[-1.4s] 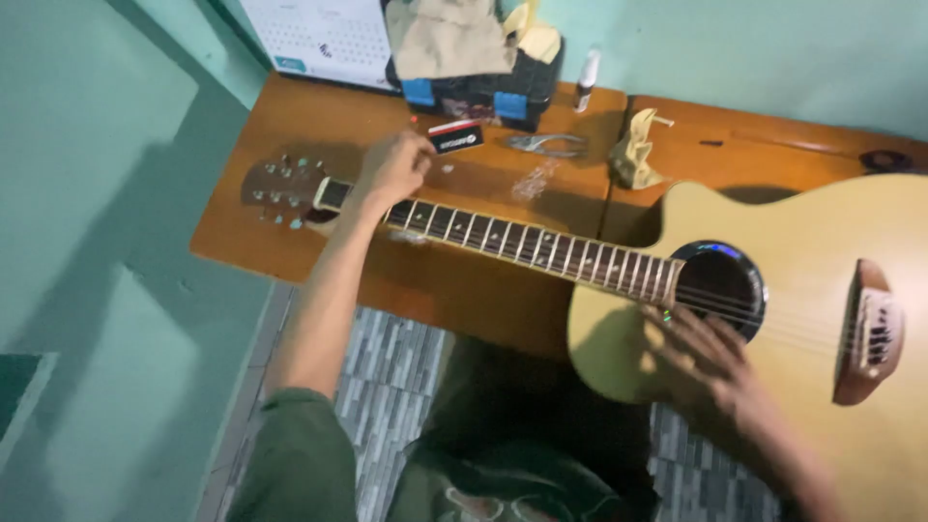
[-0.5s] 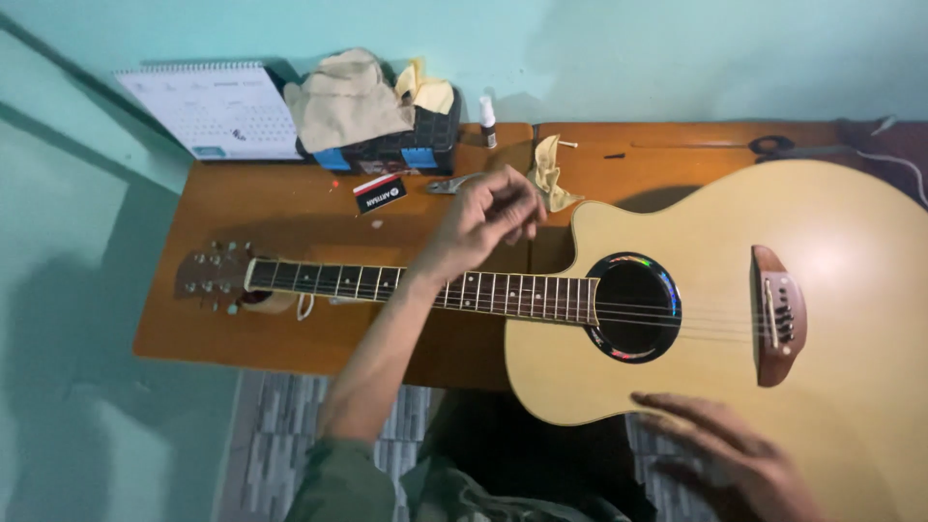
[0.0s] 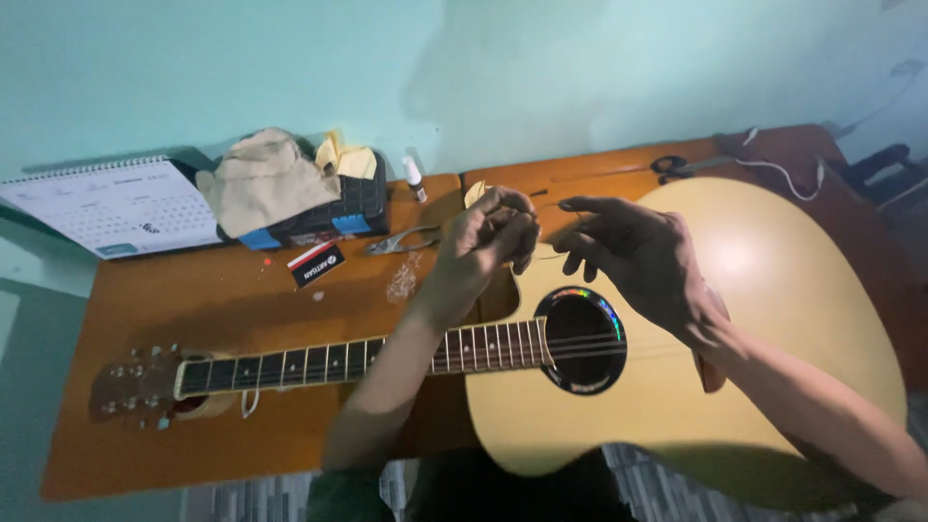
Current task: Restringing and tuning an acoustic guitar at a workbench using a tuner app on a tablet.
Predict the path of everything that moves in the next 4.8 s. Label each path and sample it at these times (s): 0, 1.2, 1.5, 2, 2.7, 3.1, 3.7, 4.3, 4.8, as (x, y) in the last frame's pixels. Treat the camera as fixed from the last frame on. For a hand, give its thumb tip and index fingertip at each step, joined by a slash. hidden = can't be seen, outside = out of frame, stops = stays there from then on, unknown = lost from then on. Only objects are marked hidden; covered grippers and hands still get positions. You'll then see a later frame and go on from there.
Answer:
thin coiled guitar string: (542, 246) (511, 290) (485, 290) (422, 268) (472, 277) (463, 273) (480, 264) (484, 255) (483, 251)
tiny red piece: (267, 262) (267, 262) (267, 262) hidden hidden hidden (426, 334) (424, 227) (439, 250)
left hand: (523, 224)/(532, 215) (366, 269)/(370, 271) (294, 295)/(263, 250) (259, 254)/(291, 265) (416, 256)/(435, 262) (398, 234)/(425, 251) (357, 211)/(375, 181) (400, 253)/(407, 247) (466, 280)/(468, 255)
right hand: (569, 237)/(557, 200) (507, 279)/(506, 270) (505, 271)/(508, 267) (431, 248)/(433, 243) (492, 241)/(492, 237) (482, 232)/(482, 232) (493, 243)/(490, 240) (492, 242)/(487, 231) (493, 229)/(486, 221)

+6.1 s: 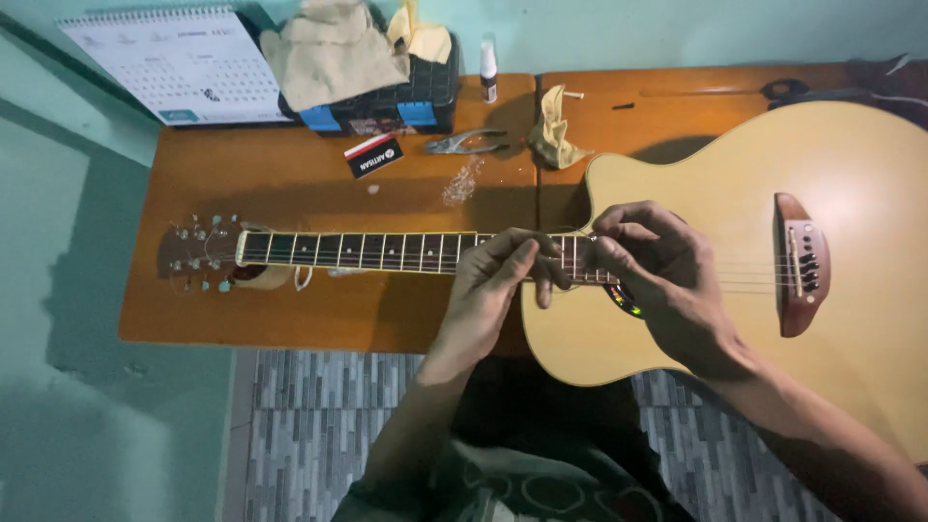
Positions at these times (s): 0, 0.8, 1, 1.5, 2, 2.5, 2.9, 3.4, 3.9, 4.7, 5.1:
thin coiled guitar string: (573, 244) (557, 284) (557, 279) (571, 260) (565, 262) (559, 238) (561, 276) (561, 276) (557, 284) (553, 302) (550, 309)
left hand: (533, 244)/(560, 248) (517, 278)/(533, 269) (521, 274)/(541, 266) (521, 316)/(542, 235) (528, 267)/(536, 227) (483, 263)/(504, 258) (528, 286)/(538, 289) (551, 284)/(554, 276) (540, 293)/(539, 281) (527, 281)/(541, 291) (531, 282)/(554, 305)
right hand: (594, 243)/(595, 228) (566, 265)/(570, 270) (570, 271)/(586, 226) (580, 261)/(587, 242) (570, 280)/(592, 244) (571, 269)/(595, 238) (582, 279)/(589, 216) (577, 255)/(566, 227) (574, 256)/(561, 226) (561, 284)/(564, 252) (553, 280)/(543, 267)

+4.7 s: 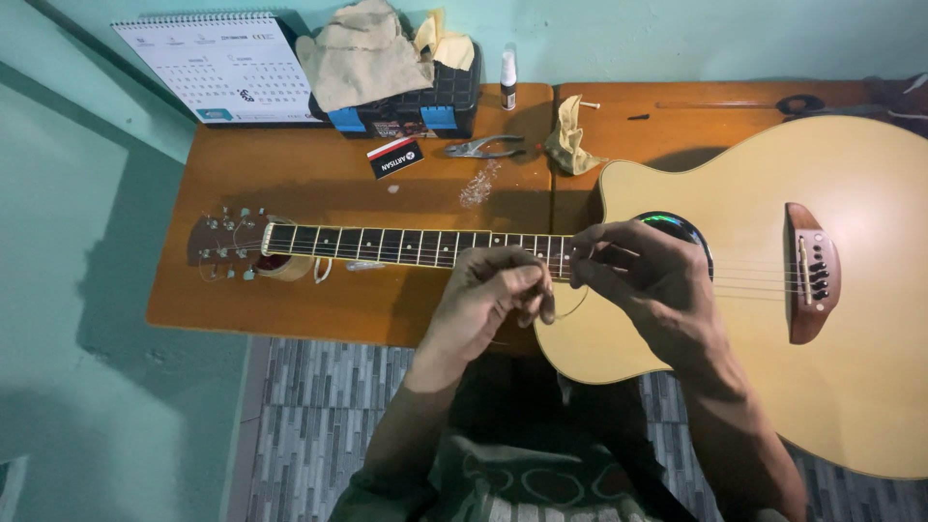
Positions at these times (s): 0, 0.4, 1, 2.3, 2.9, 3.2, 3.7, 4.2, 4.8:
thin coiled guitar string: (563, 290) (560, 296) (554, 280) (558, 239) (537, 237) (545, 266) (550, 278) (549, 260) (544, 255)
left hand: (538, 270)/(551, 280) (542, 270)/(564, 293) (555, 267)/(566, 257) (514, 242)/(540, 257) (497, 233)/(513, 263) (514, 236)/(525, 261) (526, 236)/(536, 259) (524, 232)/(534, 251) (516, 231)/(534, 241)
right hand: (571, 274)/(575, 243) (564, 268)/(555, 254) (579, 229)/(581, 233) (593, 197)/(571, 199) (578, 229)/(553, 223) (556, 240)/(538, 228) (576, 254)/(556, 266) (587, 254)/(580, 256) (659, 232)/(652, 239)

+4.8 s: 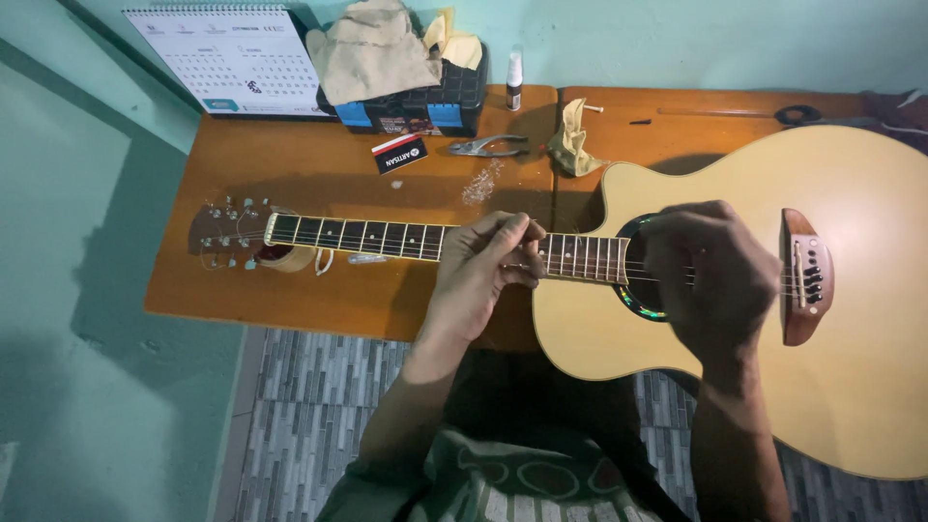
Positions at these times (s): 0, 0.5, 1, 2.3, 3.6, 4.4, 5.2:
thin coiled guitar string: (548, 249) (557, 229) (546, 224) (559, 242) (569, 296) (542, 308) (552, 320)
left hand: (521, 225)/(539, 235) (521, 216)/(543, 224) (512, 216)/(536, 215) (526, 220)/(502, 191) (560, 269)/(568, 255) (537, 272)/(560, 266) (546, 296)/(584, 294)
right hand: (661, 230)/(655, 235) (601, 250)/(582, 238) (592, 237)/(597, 241) (631, 229)/(628, 241) (575, 268)/(577, 257) (580, 267)/(576, 269) (594, 270)/(585, 275)

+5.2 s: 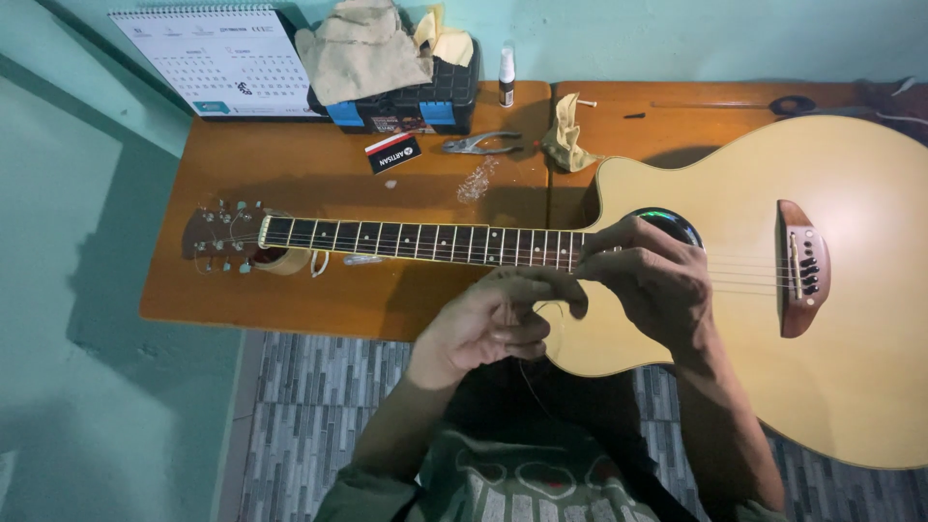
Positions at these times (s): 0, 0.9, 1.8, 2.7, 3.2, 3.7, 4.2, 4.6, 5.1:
thin coiled guitar string: (548, 316) (548, 299) (558, 288) (538, 286) (535, 298) (552, 297) (553, 281) (553, 306) (553, 292)
left hand: (542, 292)/(580, 290) (544, 274)/(563, 252) (537, 285)/(563, 279) (523, 271)/(533, 261) (535, 274)/(545, 264) (537, 270)/(550, 260) (542, 256)/(557, 245) (558, 280)/(557, 265) (553, 268)/(552, 266)
right hand: (590, 265)/(581, 270) (567, 298)/(569, 237) (577, 286)/(566, 266) (582, 259)/(574, 251) (575, 269)/(564, 265) (585, 255)/(581, 248) (570, 274)/(562, 270) (564, 278)/(564, 269) (563, 279)/(563, 267)

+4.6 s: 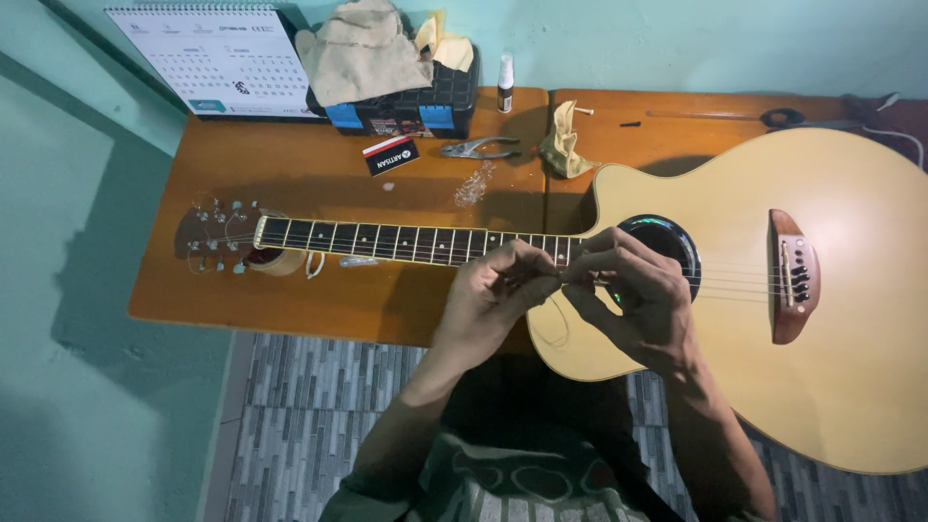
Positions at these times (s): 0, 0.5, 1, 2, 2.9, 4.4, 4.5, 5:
thin coiled guitar string: (551, 312) (551, 298) (553, 291) (543, 303) (567, 286) (564, 305) (564, 306) (568, 286)
left hand: (557, 286)/(556, 271) (551, 274)/(551, 272) (549, 273)/(555, 277) (554, 275)/(556, 260) (555, 277)/(568, 270) (549, 302)/(560, 311) (550, 303)/(560, 309) (557, 282)/(568, 276)
right hand: (562, 284)/(563, 276) (562, 286)/(562, 273) (563, 289)/(566, 277) (581, 267)/(575, 254) (581, 293)/(572, 282) (571, 328)/(563, 327) (569, 329)/(560, 331) (578, 292)/(566, 282)

